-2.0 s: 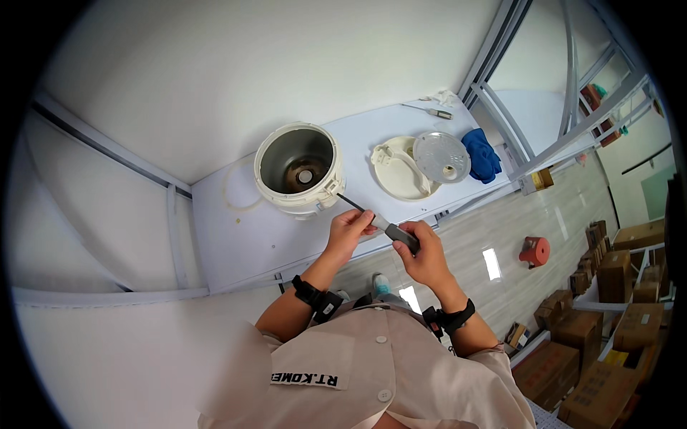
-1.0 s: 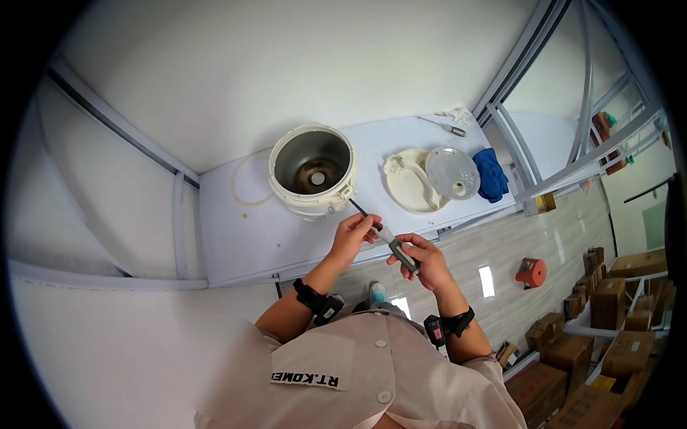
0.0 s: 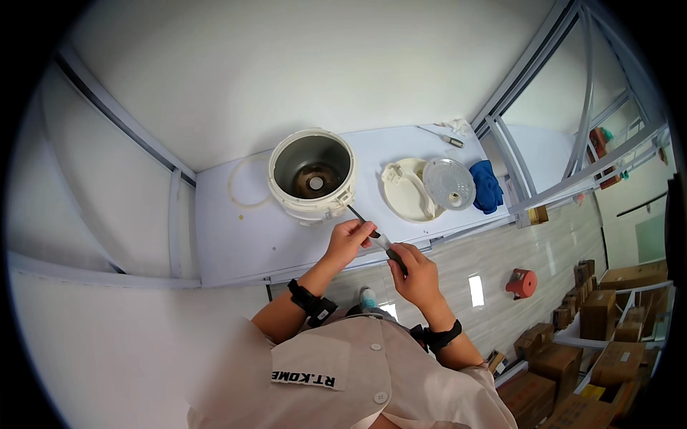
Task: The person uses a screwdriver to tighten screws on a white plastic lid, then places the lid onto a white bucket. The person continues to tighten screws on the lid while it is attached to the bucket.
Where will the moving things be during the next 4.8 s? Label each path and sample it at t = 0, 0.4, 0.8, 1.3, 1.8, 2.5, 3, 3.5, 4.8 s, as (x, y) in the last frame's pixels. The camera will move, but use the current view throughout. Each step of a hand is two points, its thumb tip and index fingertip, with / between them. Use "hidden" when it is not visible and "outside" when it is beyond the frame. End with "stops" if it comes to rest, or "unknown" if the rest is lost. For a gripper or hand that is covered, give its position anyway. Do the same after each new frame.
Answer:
large grey-handled screwdriver: (383, 241) (384, 241) (384, 240) (388, 245) (395, 232) (384, 212) (373, 211) (368, 206) (373, 199)
white bucket-shaped cooker body: (312, 175) (312, 175) (312, 175) (312, 175) (312, 172) (320, 184) (322, 191) stops
left hand: (370, 223)/(375, 230) (372, 223)/(376, 230) (372, 223)/(376, 229) (370, 232)/(366, 235) (356, 203)/(355, 189) (343, 229)/(340, 203) (348, 243)/(354, 232) (331, 258)/(332, 253) (402, 237)/(402, 230)
right hand: (390, 262)/(393, 246) (390, 261)/(394, 242) (392, 257)/(391, 242) (396, 263)/(397, 244) (401, 250)/(404, 233) (386, 230)/(389, 212) (374, 234)/(377, 208) (369, 234)/(368, 206) (437, 232)/(442, 223)

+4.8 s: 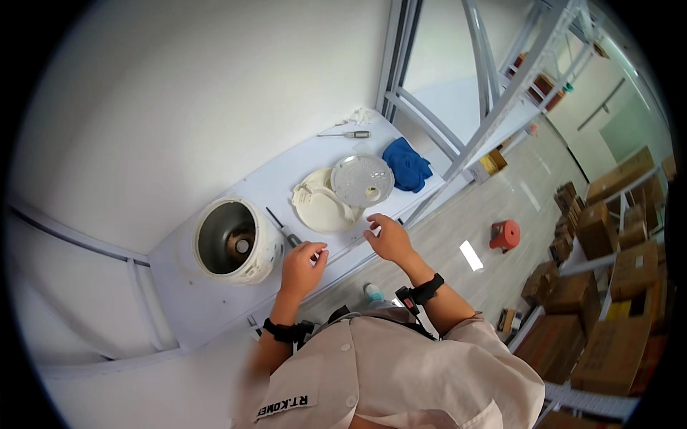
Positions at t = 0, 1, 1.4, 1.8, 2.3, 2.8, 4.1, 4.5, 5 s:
round silver lid with hole: (362, 180) (356, 185) (357, 178) (352, 185) (335, 194) (292, 213) (239, 244) (236, 241) (234, 238)
left hand: (325, 253)/(323, 247) (345, 218)/(336, 216) (344, 211)/(327, 204) (334, 212)/(305, 205) (318, 227)/(290, 218) (277, 249)/(248, 242) (230, 276)/(206, 266) (211, 269)/(201, 262) (209, 268)/(200, 259)
right hand: (366, 232)/(370, 221) (377, 192)/(377, 198) (381, 186)/(379, 191) (380, 189)/(378, 195) (369, 193)/(362, 181) (332, 208)/(324, 178) (279, 235)/(276, 210) (271, 221)/(265, 204) (264, 213)/(257, 198)

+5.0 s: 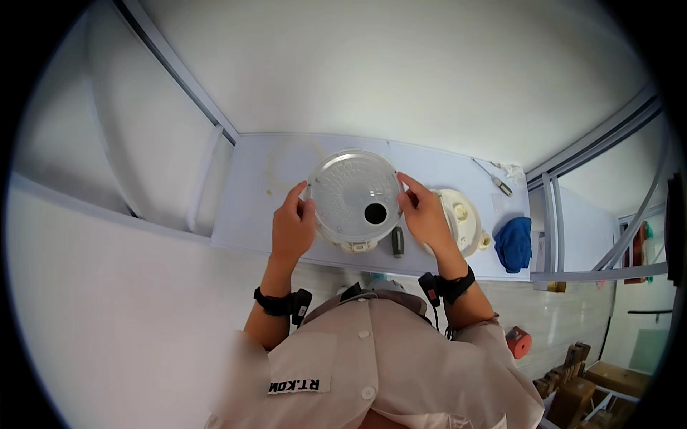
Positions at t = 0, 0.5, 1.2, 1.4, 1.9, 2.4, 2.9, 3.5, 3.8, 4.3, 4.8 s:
left hand: (309, 201)/(305, 185) (311, 208)/(305, 190) (325, 223)/(306, 195) (334, 229)/(304, 196) (340, 228)/(306, 197) (318, 217)/(305, 201) (318, 216)/(306, 195) (320, 216)/(308, 195) (320, 216)/(307, 195) (319, 215)/(307, 197) (347, 229)/(345, 220)
right hand: (399, 196)/(400, 176) (398, 193)/(399, 177) (397, 177)/(398, 170) (395, 172)/(396, 166) (390, 174)/(389, 163) (387, 170)/(383, 158) (390, 171)/(385, 159) (389, 170)/(384, 159) (390, 170)/(385, 159) (391, 168)/(391, 156) (409, 197)/(410, 190)

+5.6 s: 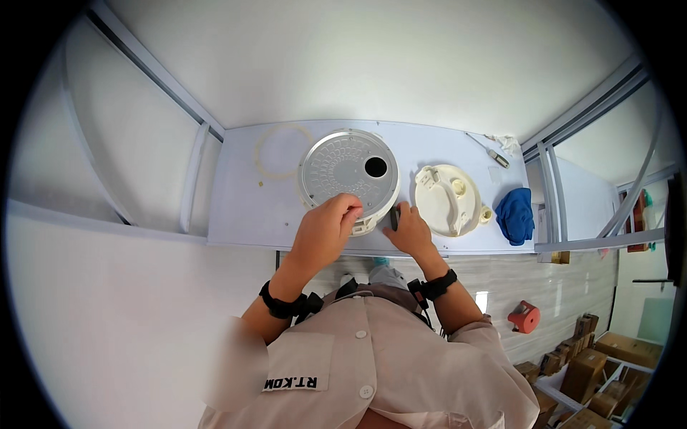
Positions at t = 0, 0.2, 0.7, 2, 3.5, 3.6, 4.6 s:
large grey-handled screwdriver: (393, 212) (396, 208) (445, 187) (412, 220) (374, 219) (374, 218) (374, 212)
left hand: (358, 212)/(356, 205) (361, 217)/(359, 210) (370, 220)/(371, 212) (353, 219)/(350, 211) (355, 218)/(356, 199) (355, 219)/(356, 199) (364, 215)/(360, 204)
right hand: (387, 229)/(399, 208) (393, 221)/(402, 202) (454, 210)/(470, 194) (455, 221)/(481, 184) (383, 203)/(394, 158) (383, 202)/(395, 157) (379, 202)/(386, 150)

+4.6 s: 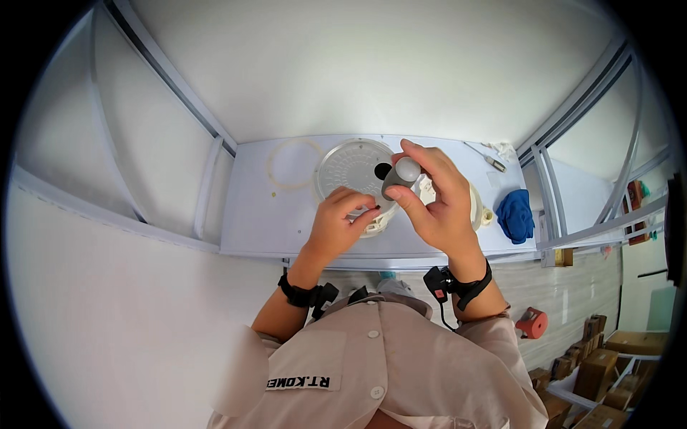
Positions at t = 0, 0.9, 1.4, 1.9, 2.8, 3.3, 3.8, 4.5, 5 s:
left hand: (376, 214)/(372, 203) (358, 221)/(362, 211) stops
right hand: (393, 191)/(397, 144) (395, 196)/(399, 155) (401, 193)/(405, 154) (387, 196)/(398, 150) (380, 203)/(390, 159) (373, 207)/(382, 162) (374, 208)/(386, 160) (373, 207)/(383, 168) (374, 200)/(388, 163)

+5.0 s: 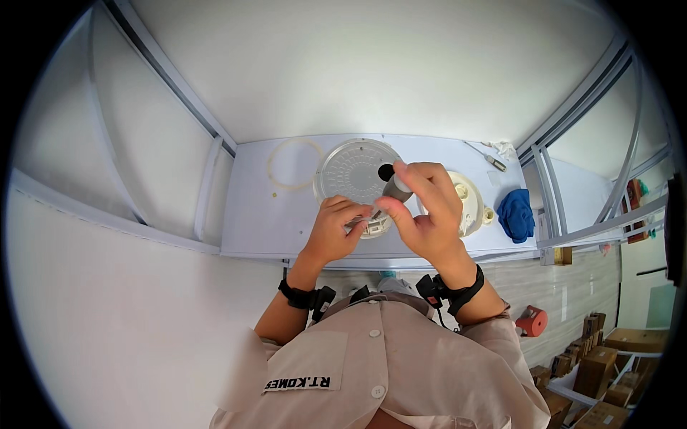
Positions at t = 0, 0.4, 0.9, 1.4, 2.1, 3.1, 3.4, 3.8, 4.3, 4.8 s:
large grey-handled screwdriver: (391, 195) (389, 188) (448, 167) (409, 203) (386, 225) (428, 215) (432, 199) (432, 197) (433, 193) (426, 192)
left hand: (363, 223)/(369, 213) (364, 222)/(368, 215) (364, 224)/(375, 216) (369, 222)/(373, 217) (329, 214)/(338, 211) (362, 205)/(363, 203) (360, 205)/(364, 203) (364, 207)/(366, 205) (367, 215)/(369, 207) (369, 216)/(371, 209)
right hand: (380, 201)/(395, 163) (382, 190)/(396, 144) (430, 163)/(439, 134) (406, 209)/(397, 194) (370, 228)/(377, 217) (437, 202)/(443, 183) (470, 183)/(470, 166) (476, 182)/(474, 164) (480, 178)/(477, 158) (469, 176)/(471, 152)

